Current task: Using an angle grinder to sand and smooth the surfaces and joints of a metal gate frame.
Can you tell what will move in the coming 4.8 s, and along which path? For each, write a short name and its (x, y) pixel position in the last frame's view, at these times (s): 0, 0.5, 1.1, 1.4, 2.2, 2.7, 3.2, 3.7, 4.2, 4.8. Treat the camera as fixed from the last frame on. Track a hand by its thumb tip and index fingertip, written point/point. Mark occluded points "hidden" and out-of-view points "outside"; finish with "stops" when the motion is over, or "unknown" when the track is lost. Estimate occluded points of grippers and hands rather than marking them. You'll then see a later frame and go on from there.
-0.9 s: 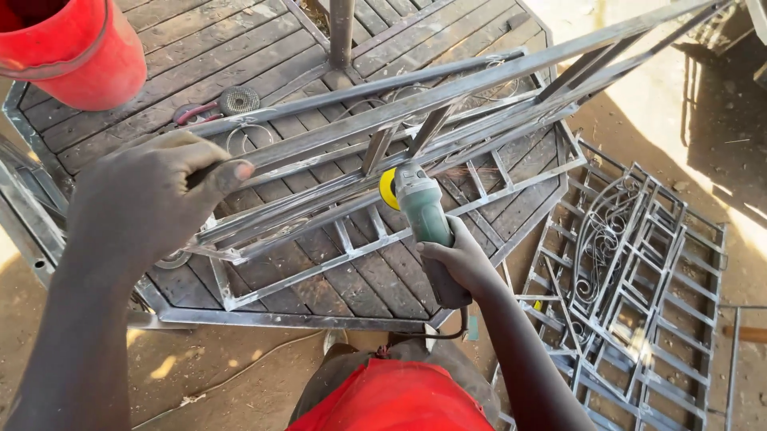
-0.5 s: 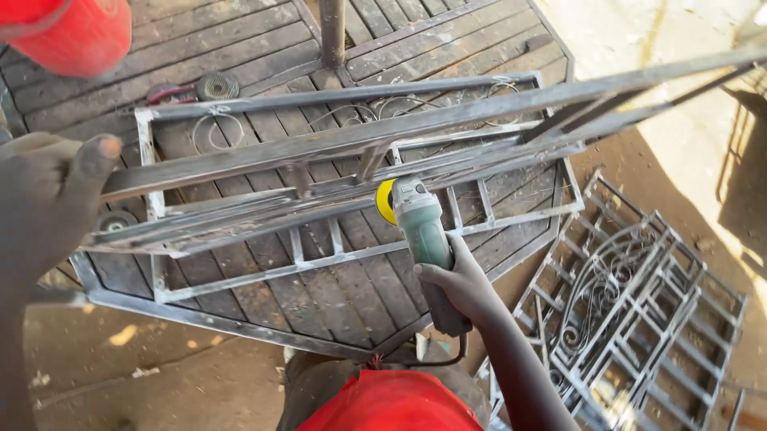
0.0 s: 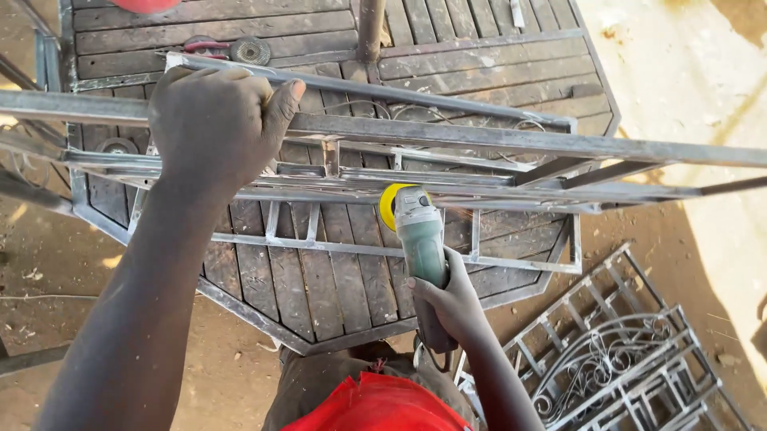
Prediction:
green angle grinder with yellow disc: (423, 254) (444, 249) (622, 250) (609, 253) (602, 249) (581, 251) (661, 281) (666, 332) (642, 357) (625, 372)
metal gate frame: (383, 165) (394, 159) (440, 169) (438, 165) (437, 169) (438, 170) (459, 185) (475, 246) (459, 240) (510, 276)
left hand: (297, 81)/(264, 116) (297, 64)/(258, 104) (280, 73)/(240, 124) (263, 71)/(241, 120) (271, 62)/(248, 117) (270, 71)/(249, 124) (331, 139)/(307, 143) (408, 287)/(370, 299) (342, 246)/(332, 215) (488, 343)/(510, 312)
right hand: (413, 283)/(426, 251) (438, 276)/(450, 248) (608, 260)/(611, 260) (596, 262)/(602, 257) (590, 258)/(597, 254) (572, 266)/(578, 253) (648, 290)/(650, 284) (651, 341)/(660, 325) (628, 365)/(625, 352) (613, 378)/(621, 370)

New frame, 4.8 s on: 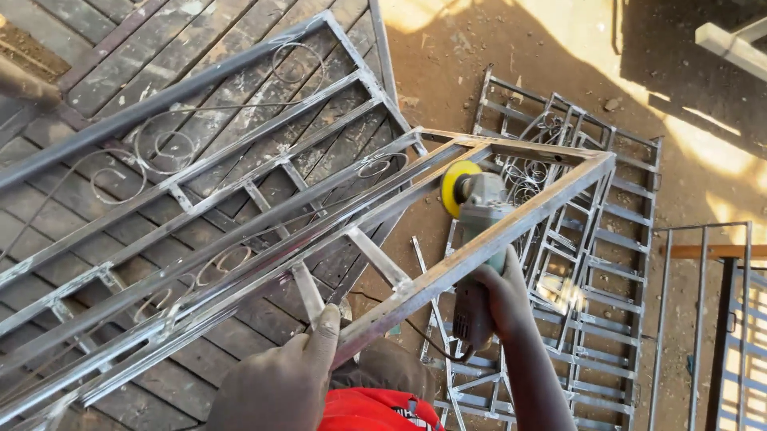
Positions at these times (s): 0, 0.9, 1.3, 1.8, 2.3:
green angle grinder with yellow disc: (479, 254) (462, 261) (492, 248) (494, 247) (496, 223)
right hand: (471, 270)/(479, 251) (463, 278)/(466, 265) (485, 260)/(485, 253) (475, 268)/(485, 253) (459, 255)/(467, 244)

